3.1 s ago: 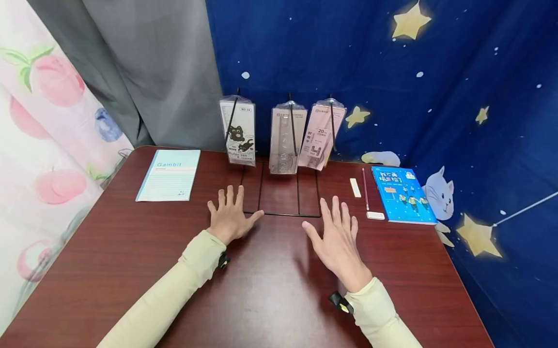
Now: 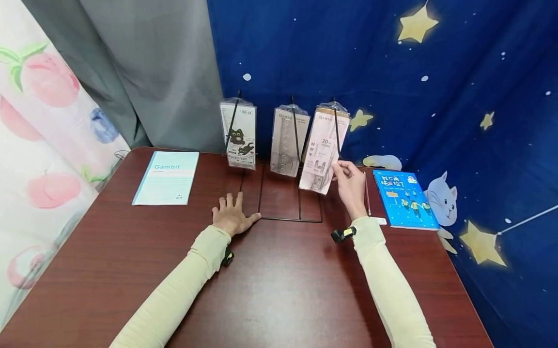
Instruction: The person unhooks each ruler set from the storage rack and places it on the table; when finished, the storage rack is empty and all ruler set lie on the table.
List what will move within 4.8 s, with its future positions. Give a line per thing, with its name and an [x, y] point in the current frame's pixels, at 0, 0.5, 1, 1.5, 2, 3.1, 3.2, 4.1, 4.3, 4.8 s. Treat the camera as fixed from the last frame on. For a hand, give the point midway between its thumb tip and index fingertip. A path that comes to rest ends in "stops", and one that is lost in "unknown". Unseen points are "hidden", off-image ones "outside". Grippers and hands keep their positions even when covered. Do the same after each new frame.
pale pink ruler set printed with 20: [323, 151] [324, 159] [325, 168] [326, 178] [326, 188] [329, 204] [329, 206] [361, 232] [367, 239] [380, 252]
right hand: [330, 164] [331, 171] [332, 180] [334, 190] [334, 200] [338, 217] [339, 219] [372, 239] [379, 245] [392, 259]

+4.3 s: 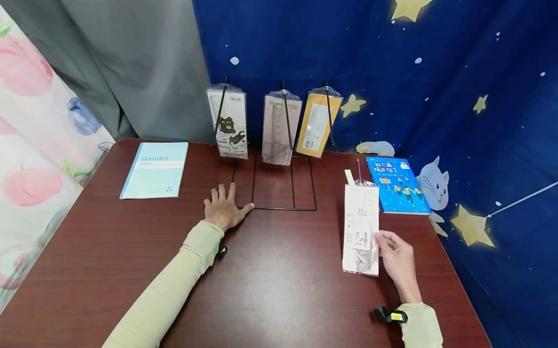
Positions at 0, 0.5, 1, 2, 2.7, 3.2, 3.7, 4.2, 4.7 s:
pale pink ruler set printed with 20: [361, 229] [375, 241] [388, 254] [388, 259] [374, 265] stops
right hand: [372, 233] [385, 246] [397, 258] [401, 264] [391, 227] [352, 185] [330, 161] [325, 145] [319, 140]

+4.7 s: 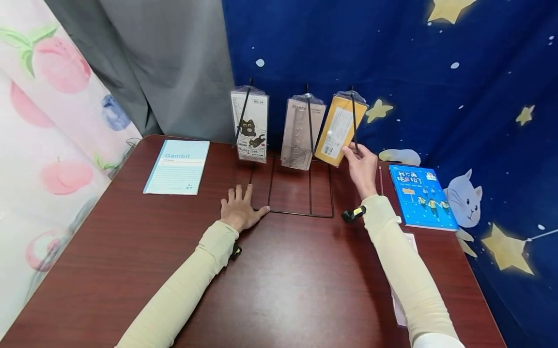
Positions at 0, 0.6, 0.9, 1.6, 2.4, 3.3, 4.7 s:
yellow ruler set: [339, 130] [340, 137] [341, 141] [342, 153] [343, 170] [345, 190] [361, 220]
right hand: [341, 145] [344, 151] [346, 154] [347, 166] [349, 183] [352, 205] [372, 233]

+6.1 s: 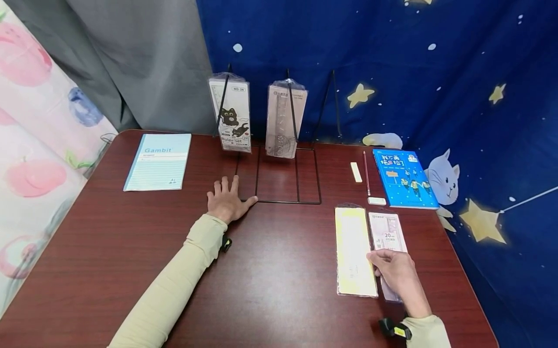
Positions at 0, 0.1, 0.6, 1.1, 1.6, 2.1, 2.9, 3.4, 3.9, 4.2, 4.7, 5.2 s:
yellow ruler set: [355, 250] [355, 251] [353, 253] [338, 256] stops
beige ruler set with clear rulers: [285, 121] [285, 121] [285, 121] [285, 121] [285, 121] [285, 121] [286, 123] [285, 129] [287, 139] [287, 146] [286, 158] [287, 169]
right hand: [366, 256] [366, 256] [367, 259] [363, 234] [328, 185] [303, 154] [290, 135] [289, 140] [293, 150] [293, 156] [294, 168] [295, 181]

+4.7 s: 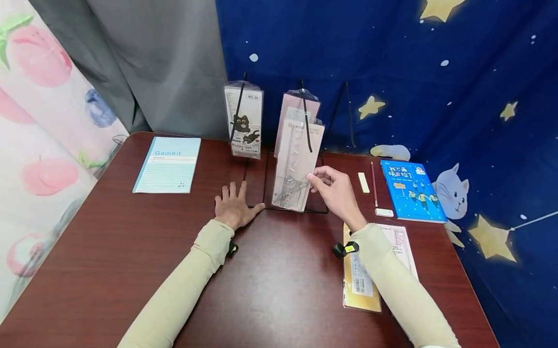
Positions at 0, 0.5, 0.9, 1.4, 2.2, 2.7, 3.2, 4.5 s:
beige ruler set with clear rulers: [296, 165] [297, 177] [298, 186] [300, 197] [308, 217] [317, 240] [323, 255] [323, 265]
right hand: [304, 176] [306, 189] [307, 198] [309, 209] [317, 228] [326, 245] [332, 260] [331, 267]

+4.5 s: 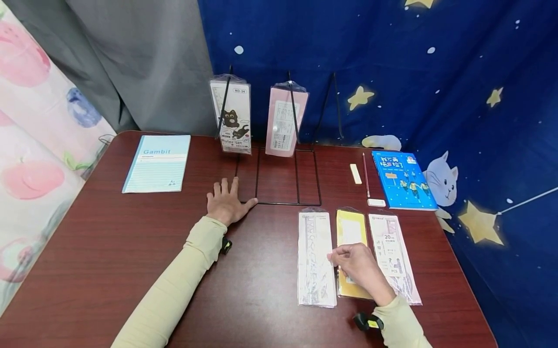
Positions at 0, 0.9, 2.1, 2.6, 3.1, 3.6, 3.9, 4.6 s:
pink ruler set with white label: [285, 121] [285, 121] [285, 121] [285, 121] [285, 129] [286, 140] [286, 145] [288, 159]
right hand: [325, 259] [327, 210] [296, 133] [291, 125] [292, 132] [295, 141] [296, 147] [298, 161]

